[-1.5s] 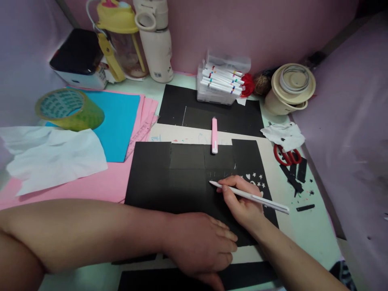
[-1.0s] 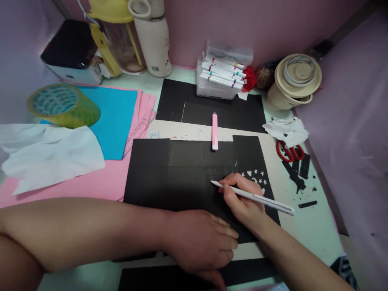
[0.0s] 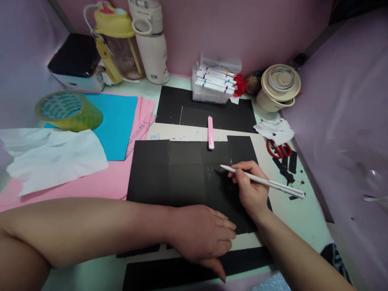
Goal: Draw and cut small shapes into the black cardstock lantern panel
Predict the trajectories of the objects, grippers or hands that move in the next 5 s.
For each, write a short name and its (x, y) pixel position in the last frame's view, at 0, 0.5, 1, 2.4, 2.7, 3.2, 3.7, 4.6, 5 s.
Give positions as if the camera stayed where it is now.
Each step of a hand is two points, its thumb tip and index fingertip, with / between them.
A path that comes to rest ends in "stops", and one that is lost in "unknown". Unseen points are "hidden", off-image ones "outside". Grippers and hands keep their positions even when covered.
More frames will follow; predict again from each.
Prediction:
white pen: (261, 180) (262, 167) (258, 168) (246, 178) (255, 178) (248, 182) stops
left hand: (229, 285)/(224, 247) outside/(222, 256) (232, 271)/(227, 241) (230, 243)/(222, 232) stops
right hand: (238, 168)/(234, 170) (238, 159)/(240, 157) (233, 166)/(233, 169) (224, 174)/(225, 179) (229, 172)/(231, 177) (226, 174)/(227, 181) (225, 174)/(225, 181) stops

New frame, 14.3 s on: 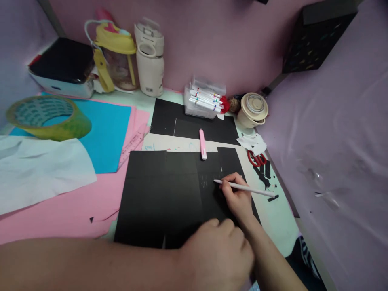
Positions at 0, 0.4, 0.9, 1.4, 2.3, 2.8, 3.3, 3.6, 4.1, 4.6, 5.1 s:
left hand: (246, 262)/(234, 250) (222, 248)/(221, 218) (222, 241)/(221, 218) (221, 239)/(222, 218) (222, 239)/(221, 217) stops

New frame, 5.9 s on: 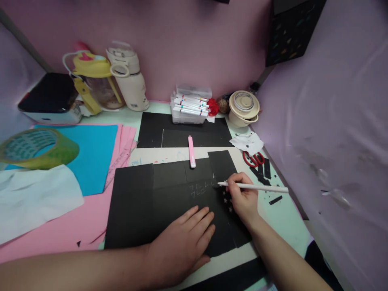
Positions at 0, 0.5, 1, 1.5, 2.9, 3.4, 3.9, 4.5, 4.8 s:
white pen: (252, 187) (244, 181) (240, 184) (238, 185) (241, 185) (241, 187) (240, 188) (242, 185) (264, 180)
left hand: (213, 259)/(215, 228) (212, 259)/(216, 228) (210, 253)/(216, 227) (210, 252)/(216, 227) (211, 251)/(217, 227) (211, 251)/(216, 226) (211, 253)/(216, 228) (209, 253)/(216, 227) (211, 256)/(216, 228)
right hand: (230, 179)/(230, 187) (224, 185)/(224, 187) (222, 186)/(220, 189) (220, 186)/(218, 189) (223, 185)/(225, 191) (222, 188)/(222, 193) (221, 189)/(221, 193) (223, 186)/(226, 192) (240, 173)/(240, 178)

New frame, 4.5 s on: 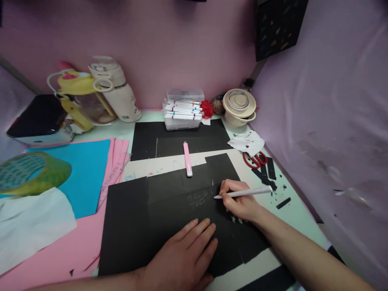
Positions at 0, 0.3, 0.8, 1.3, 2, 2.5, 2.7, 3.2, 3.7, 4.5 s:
white pen: (243, 192) (265, 186) (251, 189) (242, 197) (245, 194) (245, 192) (244, 192) (259, 172) (255, 171) (248, 200)
left hand: (212, 274)/(219, 242) (214, 278)/(218, 243) (214, 274)/(218, 243) (215, 272)/(218, 241) (216, 271)/(218, 240) (216, 273)/(218, 242) (214, 275)/(219, 242) (215, 278)/(218, 245) outside/(216, 288) outside/(209, 276)
right hand: (222, 195)/(226, 201) (239, 180)/(240, 186) (229, 189)/(228, 191) (222, 200)/(220, 203) (224, 196)/(225, 201) (224, 195)/(226, 200) (224, 194)/(225, 199) (240, 172)/(242, 175) (237, 172)/(238, 175) (226, 195)/(227, 199)

